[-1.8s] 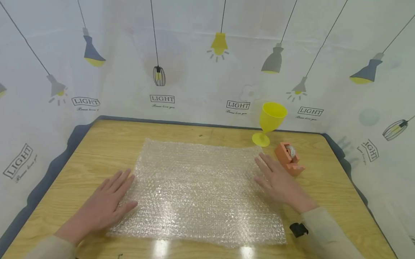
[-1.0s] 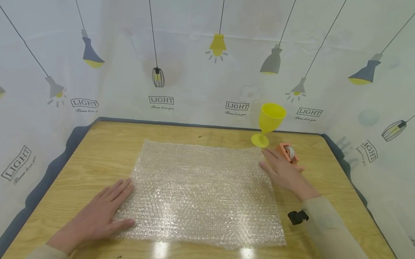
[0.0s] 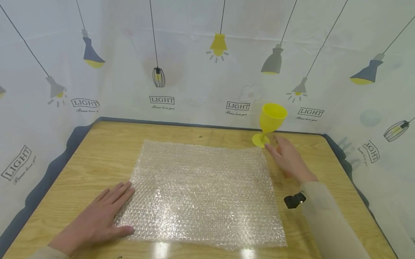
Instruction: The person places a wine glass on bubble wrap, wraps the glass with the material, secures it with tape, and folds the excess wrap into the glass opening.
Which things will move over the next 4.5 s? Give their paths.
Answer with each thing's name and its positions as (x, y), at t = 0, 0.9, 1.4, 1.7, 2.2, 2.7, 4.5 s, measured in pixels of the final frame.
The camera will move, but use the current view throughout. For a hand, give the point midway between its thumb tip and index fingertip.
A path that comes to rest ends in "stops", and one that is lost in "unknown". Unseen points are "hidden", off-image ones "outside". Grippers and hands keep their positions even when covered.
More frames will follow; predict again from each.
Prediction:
yellow plastic wine glass: (270, 124) (270, 124) (270, 124) (269, 124) (270, 124) (269, 122) (256, 143)
right hand: (267, 138) (271, 122) (273, 115) (273, 114) (274, 114) (273, 112) (260, 132)

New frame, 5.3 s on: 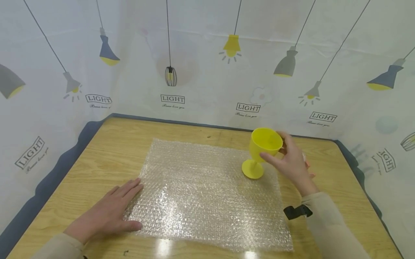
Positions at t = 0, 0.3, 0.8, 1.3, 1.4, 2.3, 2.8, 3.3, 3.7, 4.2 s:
yellow plastic wine glass: (261, 153) (258, 155) (252, 156) (249, 158) (248, 158) (242, 159) (240, 160) (237, 161) stops
right hand: (264, 142) (262, 143) (256, 146) (252, 147) (251, 147) (246, 149) (244, 150) (241, 150) stops

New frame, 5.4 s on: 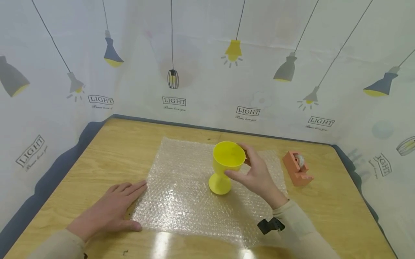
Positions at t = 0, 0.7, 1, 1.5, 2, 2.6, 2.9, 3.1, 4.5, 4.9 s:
yellow plastic wine glass: (226, 167) (215, 170) (211, 171) (203, 173) (197, 176) (188, 179) (183, 180) (180, 182) (163, 186) (163, 183)
right hand: (229, 156) (219, 159) (215, 160) (207, 161) (201, 164) (191, 167) (187, 168) (184, 169) (168, 164) (169, 161)

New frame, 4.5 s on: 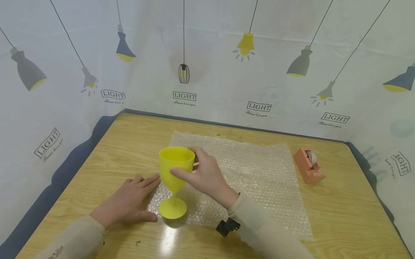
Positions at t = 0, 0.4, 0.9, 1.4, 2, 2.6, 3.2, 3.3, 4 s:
left hand: (163, 194) (163, 194) (162, 194) (162, 194) (162, 194) (162, 194) (163, 193) (163, 194) (155, 178)
right hand: (180, 159) (180, 156) (178, 156) (177, 159) (176, 160) (173, 159) stops

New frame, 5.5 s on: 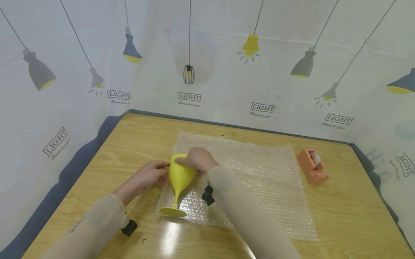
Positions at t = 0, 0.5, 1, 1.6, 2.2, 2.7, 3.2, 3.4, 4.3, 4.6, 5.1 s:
yellow plastic wine glass: (180, 181) (183, 182) (187, 181) (188, 182) (189, 183) (192, 184) (197, 184) (199, 184) (203, 185) stops
clear bubble wrap sheet: (233, 181) (234, 182) (239, 182) (242, 181) (244, 181) (245, 180) stops
left hand: (171, 166) (174, 167) (179, 167) (181, 168) (183, 167) (186, 166) (191, 167) (193, 168) (199, 168) (201, 166) (204, 167)
right hand: (185, 162) (191, 161) (195, 162) (197, 163) (200, 161) (204, 163) (210, 167) stops

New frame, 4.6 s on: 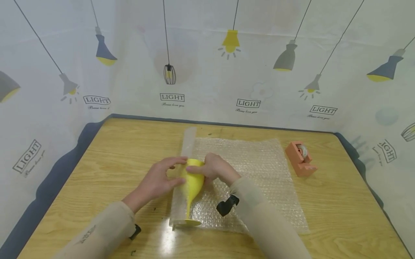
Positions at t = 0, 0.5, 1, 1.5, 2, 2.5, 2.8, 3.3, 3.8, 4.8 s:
yellow plastic wine glass: (192, 188) (194, 188) (196, 188) (197, 187) (201, 188) (204, 187) (205, 187) (206, 187) (208, 188) (211, 188)
left hand: (188, 169) (191, 169) (194, 168) (193, 167) (197, 168) (202, 169) (205, 169) (208, 170) (210, 170) (217, 170)
right hand: (196, 170) (197, 171) (201, 171) (205, 172) (210, 172) (213, 174) (215, 174) (217, 175) (221, 171) (224, 171)

